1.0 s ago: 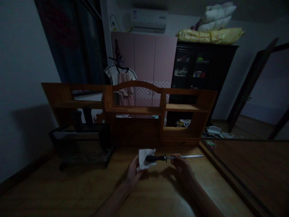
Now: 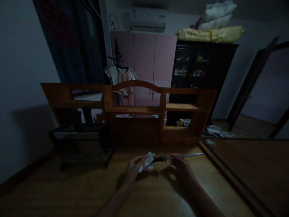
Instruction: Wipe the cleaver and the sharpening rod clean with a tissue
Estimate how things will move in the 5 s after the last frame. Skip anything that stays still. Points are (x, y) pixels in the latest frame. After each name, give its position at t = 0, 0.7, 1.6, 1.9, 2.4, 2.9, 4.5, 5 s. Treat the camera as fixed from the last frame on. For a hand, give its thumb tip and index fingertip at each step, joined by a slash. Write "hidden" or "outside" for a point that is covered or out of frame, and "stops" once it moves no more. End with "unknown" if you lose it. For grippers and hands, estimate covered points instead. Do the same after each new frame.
sharpening rod with black handle: (172, 157) (172, 158) (172, 157) (172, 158) (171, 159) (173, 158) (171, 160) (159, 150)
white tissue: (147, 162) (146, 162) (147, 163) (151, 169) (151, 167) (151, 165) (151, 179) (150, 157)
left hand: (146, 158)/(147, 157) (145, 158)/(146, 158) (146, 158)/(147, 158) (150, 162)/(152, 163) (152, 163)/(153, 161) (149, 161)/(150, 159) (155, 157)/(157, 162) (150, 129)/(148, 133)

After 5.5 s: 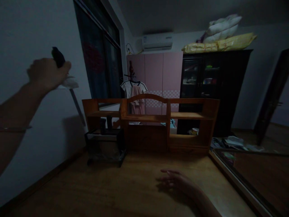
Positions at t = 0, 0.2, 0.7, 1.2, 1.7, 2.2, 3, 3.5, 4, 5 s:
sharpening rod with black handle: (70, 87) (74, 97) (85, 92) (90, 93) (94, 104) (97, 109) (102, 115) (101, 119) stops
white tissue: (69, 83) (76, 95) (85, 100) (92, 102) (96, 107) (95, 109) (92, 121) (90, 124) (90, 123) hidden
left hand: (70, 64)/(52, 75) (85, 78)/(66, 85) (90, 83)/(77, 92) (96, 89)/(86, 92) (100, 93)/(90, 96) (104, 103)/(94, 105) (103, 119)/(105, 116) (99, 122)/(103, 121) (99, 119)/(105, 118) unknown

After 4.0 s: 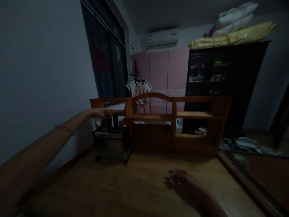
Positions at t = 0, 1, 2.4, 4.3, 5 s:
white tissue: (98, 121) hidden hidden (154, 155) (156, 159)
steel cleaver with black handle: (116, 124) hidden (131, 94) (175, 170) (174, 173)
right hand: (175, 172)/(170, 172) (176, 173)/(171, 172) (175, 172)/(170, 172) (179, 166)/(176, 164) (175, 166)/(173, 165)

